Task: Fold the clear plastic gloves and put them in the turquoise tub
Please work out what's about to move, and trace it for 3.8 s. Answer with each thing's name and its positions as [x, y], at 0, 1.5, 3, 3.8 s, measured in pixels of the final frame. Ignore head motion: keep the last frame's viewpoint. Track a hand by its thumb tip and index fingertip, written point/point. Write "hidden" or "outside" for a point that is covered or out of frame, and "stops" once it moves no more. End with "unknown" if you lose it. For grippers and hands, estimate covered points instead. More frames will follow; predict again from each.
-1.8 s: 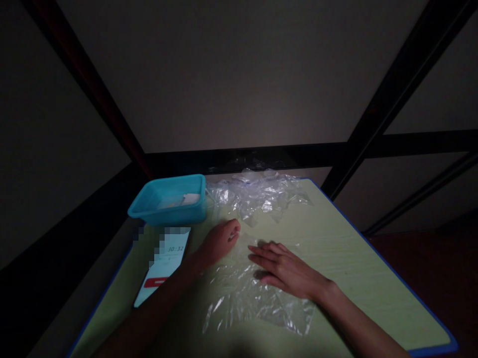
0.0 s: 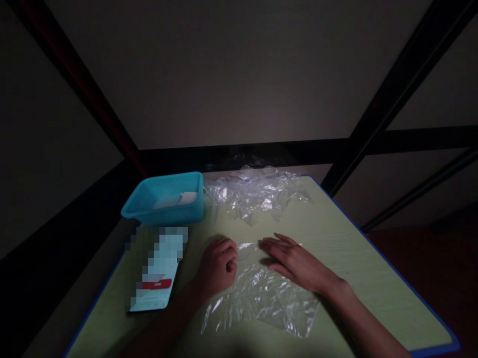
left hand: [228, 262]/[237, 266] [233, 257]/[236, 259] [236, 254]/[238, 238] [220, 242]/[223, 230]
right hand: [266, 270]/[258, 251] [272, 262]/[263, 245] [288, 298]/[276, 278] [270, 258]/[257, 250]

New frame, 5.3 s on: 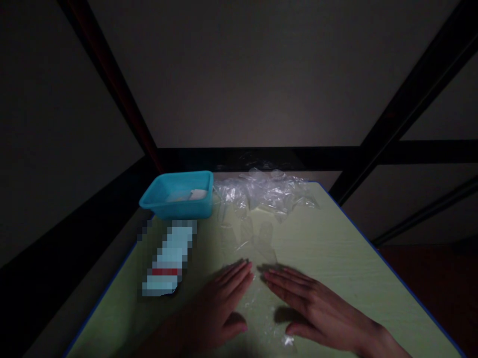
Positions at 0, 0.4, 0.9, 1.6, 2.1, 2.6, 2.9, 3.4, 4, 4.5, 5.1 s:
clear plastic glove: [258, 286] [258, 288] [255, 288] [253, 285] [253, 279] [252, 275] [250, 273] [251, 262] [249, 256] [249, 253] [250, 251]
left hand: [241, 325]/[257, 277] outside/[257, 285] outside/[248, 296] outside/[247, 297] [221, 308]/[240, 290] [222, 303]/[239, 292] [220, 302]/[238, 294] [221, 284]/[235, 277] [231, 257]/[228, 268] [233, 250]/[225, 256] [235, 265]/[230, 257]
right hand: [287, 340]/[263, 284] [285, 356]/[289, 340] [282, 341]/[289, 342] [277, 327]/[279, 333] [291, 318]/[282, 322] [281, 298]/[267, 279] [279, 292]/[266, 278] [277, 289]/[265, 280] [273, 261]/[276, 276] [270, 253]/[275, 265] [271, 252]/[274, 261]

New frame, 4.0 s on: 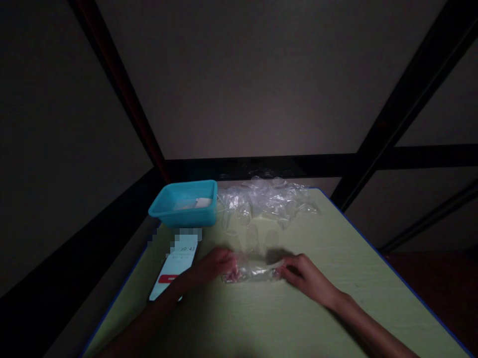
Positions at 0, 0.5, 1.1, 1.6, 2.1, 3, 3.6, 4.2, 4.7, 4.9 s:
left hand: [236, 264]/[234, 275] [238, 257]/[230, 263] [240, 272]/[235, 264] [247, 264]/[241, 263] [239, 256]/[236, 242] [229, 274]/[215, 241] [229, 273]/[214, 238] [233, 271]/[221, 239] [243, 282]/[242, 247] [241, 284]/[242, 248]
right hand: [277, 267]/[281, 282] [274, 259]/[280, 271] [275, 258]/[279, 267] [276, 258]/[275, 263] [278, 256]/[273, 253] [280, 257]/[277, 248] [278, 260]/[275, 250] stops

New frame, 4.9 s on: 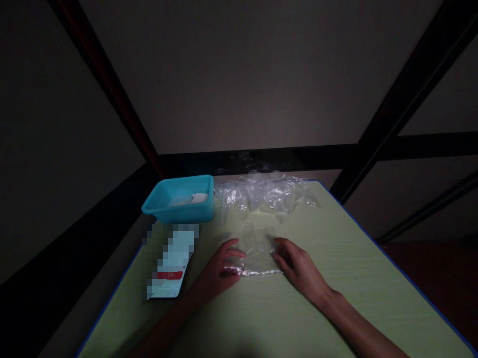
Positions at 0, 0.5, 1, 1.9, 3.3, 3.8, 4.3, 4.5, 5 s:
left hand: [238, 280]/[239, 243] [238, 275]/[236, 242] [217, 270]/[217, 248] [232, 313]/[244, 268] [249, 269]/[251, 242] [250, 270]/[251, 241] [238, 268]/[247, 265] [240, 281]/[244, 279] [242, 288]/[242, 282]
right hand: [277, 254]/[271, 244] [277, 253]/[271, 244] [257, 309]/[247, 269] [253, 328]/[245, 271] [250, 261]/[248, 238] [249, 265]/[248, 236] [262, 278]/[257, 268] [269, 285]/[265, 275] [272, 275]/[261, 275]

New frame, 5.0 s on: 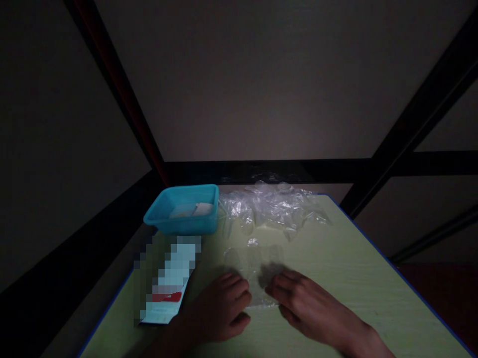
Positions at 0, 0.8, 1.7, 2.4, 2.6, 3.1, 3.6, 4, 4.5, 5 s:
clear plastic glove: [255, 275] [255, 275] [257, 273] [258, 267] [261, 273] [256, 307] [253, 323] [255, 302] [259, 283] [259, 282]
left hand: [245, 315]/[245, 308] [244, 314]/[246, 308] [241, 300]/[244, 304] [235, 285]/[241, 291] [234, 279]/[235, 283] [240, 271]/[231, 275] [238, 289]/[237, 288] [238, 269]/[235, 267] [234, 275]/[242, 275] [236, 278]/[244, 281]
right hand: [280, 303]/[267, 302] [283, 297]/[273, 301] [286, 287]/[287, 296] [284, 279]/[279, 284] [288, 276]/[284, 281] [274, 271]/[272, 256] [273, 308]/[263, 300] [275, 297]/[262, 287] [281, 270]/[272, 261] [281, 275]/[276, 275]

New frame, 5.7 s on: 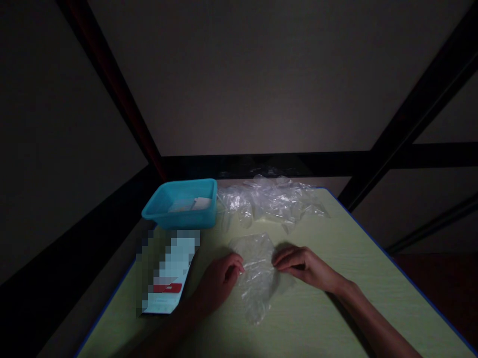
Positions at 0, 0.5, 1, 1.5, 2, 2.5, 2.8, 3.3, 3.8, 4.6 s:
clear plastic glove: [258, 273] [257, 267] [255, 254] [253, 252] [252, 252] [254, 252] [253, 252] [254, 252] [255, 251] [255, 257]
left hand: [236, 269]/[242, 274] [234, 266]/[241, 272] [236, 260]/[238, 256] [231, 263]/[231, 244] [230, 263]/[231, 242] [229, 263]/[230, 243] [226, 261]/[231, 245] [253, 293]/[260, 259] [254, 288]/[255, 254] [240, 265]/[243, 244]
right hand: [279, 272]/[274, 276] [280, 266]/[275, 271] [274, 249]/[283, 261] [274, 246]/[273, 248] [277, 248]/[273, 236] [278, 248]/[272, 237] [277, 248]/[271, 239] [259, 262]/[258, 239] [253, 265]/[261, 238] [276, 259]/[266, 254]

